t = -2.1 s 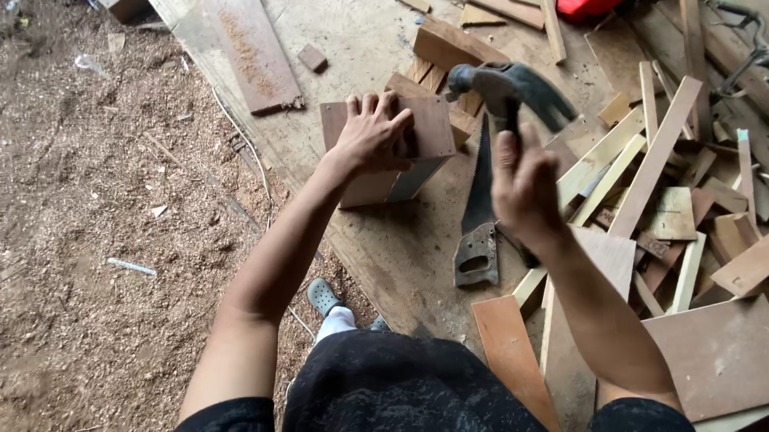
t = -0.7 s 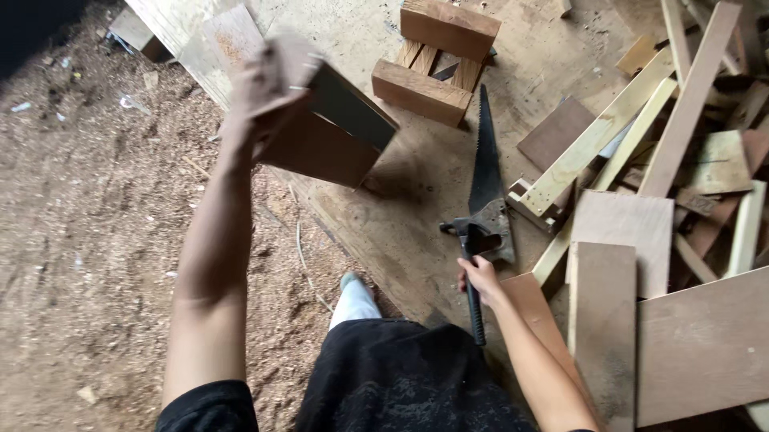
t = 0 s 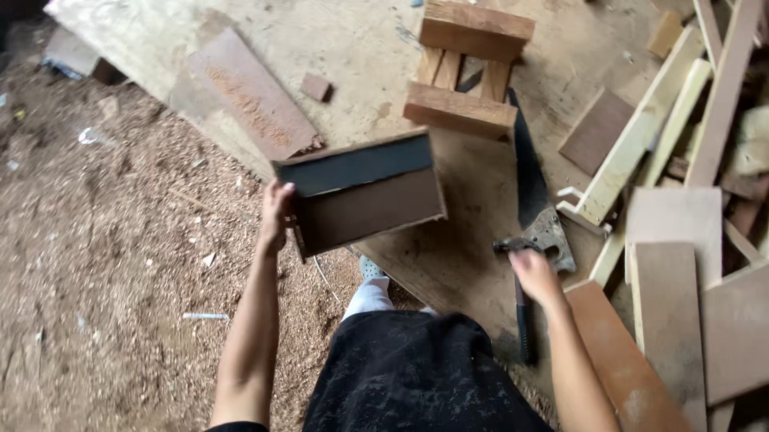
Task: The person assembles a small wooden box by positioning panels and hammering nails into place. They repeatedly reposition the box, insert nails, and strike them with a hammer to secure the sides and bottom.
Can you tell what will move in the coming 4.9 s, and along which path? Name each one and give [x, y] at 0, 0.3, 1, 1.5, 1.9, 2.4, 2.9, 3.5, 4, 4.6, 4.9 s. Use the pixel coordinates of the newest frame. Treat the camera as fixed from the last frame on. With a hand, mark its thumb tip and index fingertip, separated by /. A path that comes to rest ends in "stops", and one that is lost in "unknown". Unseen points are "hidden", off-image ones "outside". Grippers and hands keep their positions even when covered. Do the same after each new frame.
small wooden box: [361, 194] [407, 209] [402, 202] [418, 198] [422, 177] [422, 193] [422, 196] [426, 204] [413, 192] stops
left hand: [290, 181]/[279, 172] [354, 190]/[320, 167] [332, 169]/[317, 168] [361, 176]/[341, 165] [316, 180]/[330, 170] [344, 213]/[346, 212] [430, 255]/[420, 225] [422, 246]/[417, 239] [420, 233]/[415, 232] [394, 166]/[380, 165] [406, 178]/[398, 162]
right hand: [511, 258]/[517, 261] [471, 199]/[479, 188] [466, 196]/[463, 195] [488, 193]/[483, 207] [525, 201]/[506, 193] [476, 235]/[477, 225] [451, 226]/[448, 224] [533, 236]/[540, 230] [493, 295]/[498, 300] [505, 280]/[507, 289] [499, 285]/[499, 294]

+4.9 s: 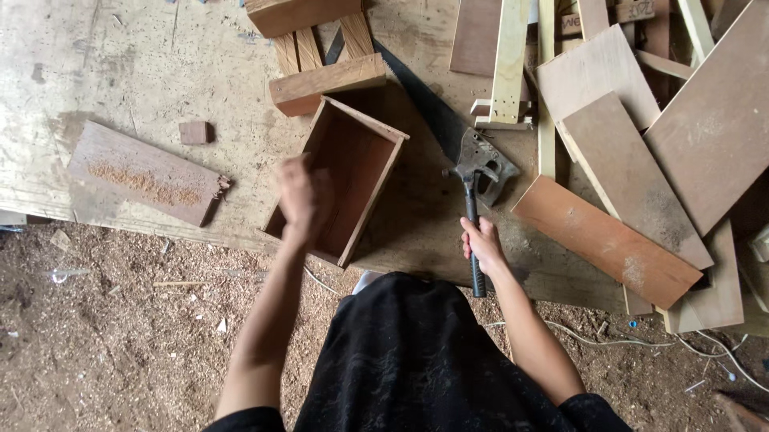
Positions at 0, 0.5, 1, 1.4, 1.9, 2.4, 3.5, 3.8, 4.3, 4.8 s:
small wooden box: [339, 180] [320, 178] [320, 189] [319, 196] [308, 191] [323, 190] [326, 187] [334, 192] stops
claw hammer with black handle: [472, 216] [465, 219] [467, 217] [466, 221] [467, 221] [467, 220] [470, 219] [468, 220] [467, 219] [488, 197]
left hand: [317, 169]/[303, 158] [382, 154]/[376, 155] [371, 161]/[369, 154] [379, 170]/[370, 168] [361, 171]/[360, 158] [381, 165]/[376, 151] [390, 172]/[378, 159] [401, 182]/[390, 178] [402, 191]/[398, 185] [407, 186]/[399, 143]
right hand: [462, 218]/[466, 226] [456, 226]/[460, 234] [458, 229]/[463, 235] [457, 234]/[460, 237] [462, 233]/[464, 239] [463, 235]/[473, 238] [465, 231]/[477, 222] [464, 231]/[474, 225] [463, 236]/[474, 229] [498, 208]/[493, 203]

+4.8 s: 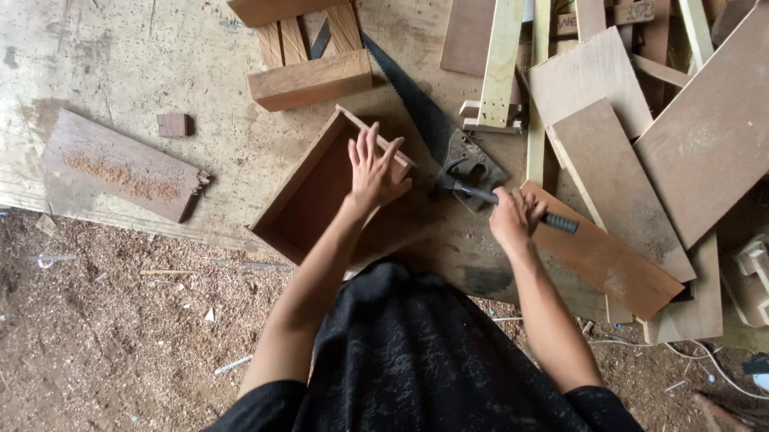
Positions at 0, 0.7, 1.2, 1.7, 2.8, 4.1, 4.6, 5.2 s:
small wooden box: [332, 190] [331, 196] [331, 187] [331, 180] [367, 122] [345, 157] [341, 153] [333, 155]
claw hammer with black handle: [490, 198] [460, 228] [461, 220] [443, 222] [466, 154] [476, 209] [489, 224] [480, 216]
left hand: [406, 184]/[398, 139] [375, 220]/[361, 227] [375, 208]/[363, 221] [373, 208]/[360, 220] [415, 160]/[387, 147] [440, 232]/[439, 202] [452, 148]/[441, 115] [413, 171]/[404, 152]
right hand: [501, 205]/[496, 199] [452, 237]/[457, 241] [455, 231]/[461, 233] [442, 231]/[447, 227] [438, 183]/[448, 178] [458, 221]/[463, 227] [477, 236]/[487, 236] [475, 222]/[482, 230]

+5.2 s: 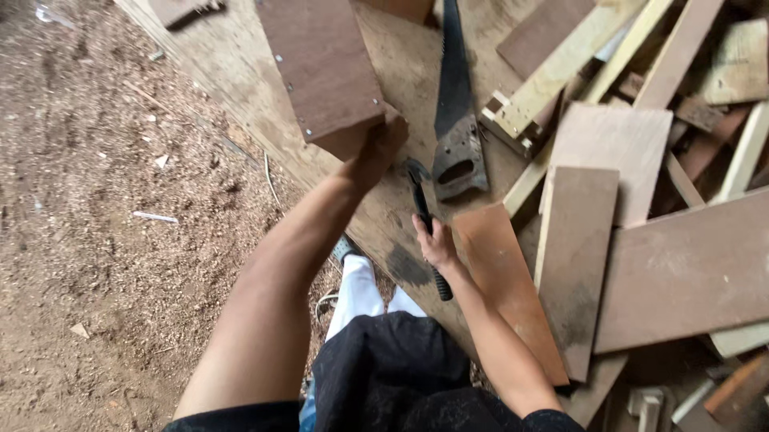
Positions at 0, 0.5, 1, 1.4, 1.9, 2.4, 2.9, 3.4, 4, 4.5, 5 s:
small wooden box: [327, 72] [336, 70] [285, 64] [288, 56] [288, 61] [287, 65] [289, 59] [295, 49] [271, 46] [264, 44] [262, 44]
claw hammer with black handle: [424, 216] [401, 196] [401, 208] [385, 204] [373, 190] [366, 191] [385, 196] [393, 166] [387, 159] [387, 145] [403, 155]
left hand: [391, 137]/[394, 114] [388, 131]/[393, 115] [370, 116]/[376, 101] [366, 140]/[372, 120] [375, 143]/[382, 118] [348, 148]/[373, 127] [346, 147]/[377, 123] [354, 144]/[389, 115] [294, 129]/[350, 80] [286, 125]/[345, 80] [308, 124]/[358, 77]
right hand: [415, 217]/[420, 231] [394, 194]/[398, 211] [390, 207]/[388, 224] [372, 204]/[371, 214] [362, 191]/[358, 199] [356, 191]/[351, 201] [375, 202]/[384, 203] [386, 176]/[393, 177] [384, 170]/[391, 164] [395, 154]/[401, 129] [405, 168]/[408, 174]

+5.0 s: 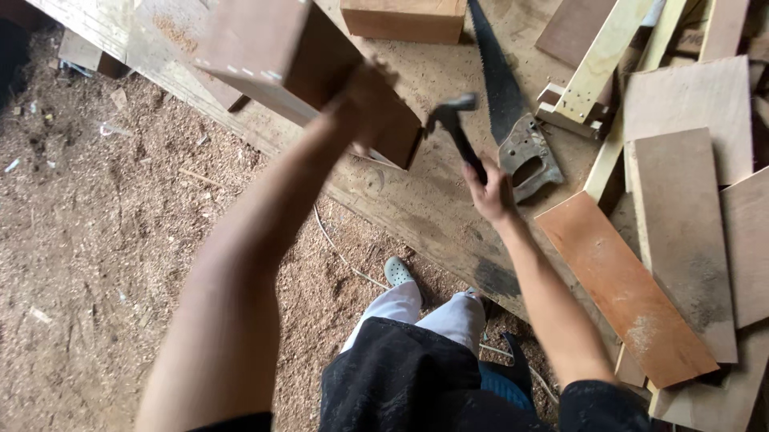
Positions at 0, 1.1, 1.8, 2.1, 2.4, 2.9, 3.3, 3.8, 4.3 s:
small wooden box: [310, 74] [285, 93] [375, 133] [406, 155] [402, 161] [385, 166] [379, 164] [374, 171] [374, 164]
claw hammer with black handle: [469, 151] [436, 188] [488, 199] [499, 222] [506, 203] [506, 203] [506, 203] [506, 203] [517, 201]
left hand: [364, 143]/[404, 85] [376, 143]/[384, 118] [393, 182]/[409, 86] [421, 201]/[436, 120] [424, 208]/[430, 155] [460, 179]/[455, 133] [448, 184]/[458, 130] [455, 168]/[444, 120] [454, 170]/[443, 125]
right hand: [466, 166]/[465, 172] [423, 188]/[423, 200] [474, 206]/[488, 210] [487, 208]/[493, 204] [484, 171]/[489, 141] [487, 176]/[477, 152] [479, 172]/[473, 152] [471, 157]/[465, 137] [501, 212]/[521, 197]

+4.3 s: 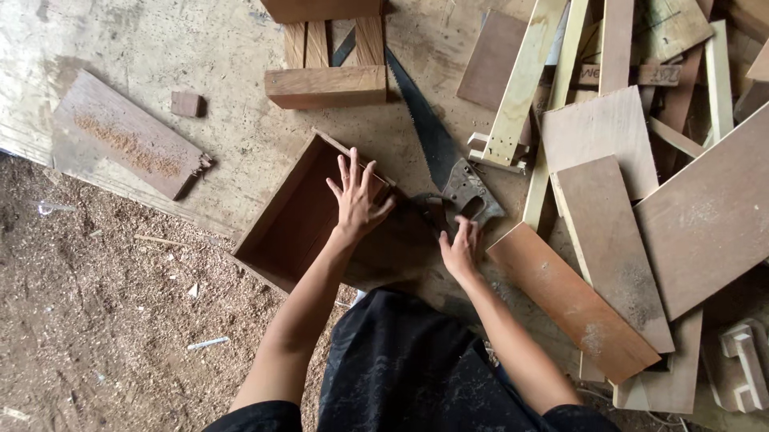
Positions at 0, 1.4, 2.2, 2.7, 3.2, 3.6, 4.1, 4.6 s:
claw hammer with black handle: [447, 234] [422, 244] [407, 248] [409, 246] [410, 246] [407, 245] [415, 230] [421, 232]
left hand: [391, 203]/[372, 163] [372, 198]/[359, 158] [373, 200]/[366, 158] [373, 202]/[364, 158] [365, 210]/[354, 150] [368, 208]/[357, 158] stops
right hand: [443, 231]/[457, 215] [421, 252]/[436, 251] [406, 257]/[425, 253] [405, 248]/[424, 249] [404, 252]/[423, 254] [401, 253]/[422, 251] [409, 244]/[429, 239] [413, 242]/[435, 242]

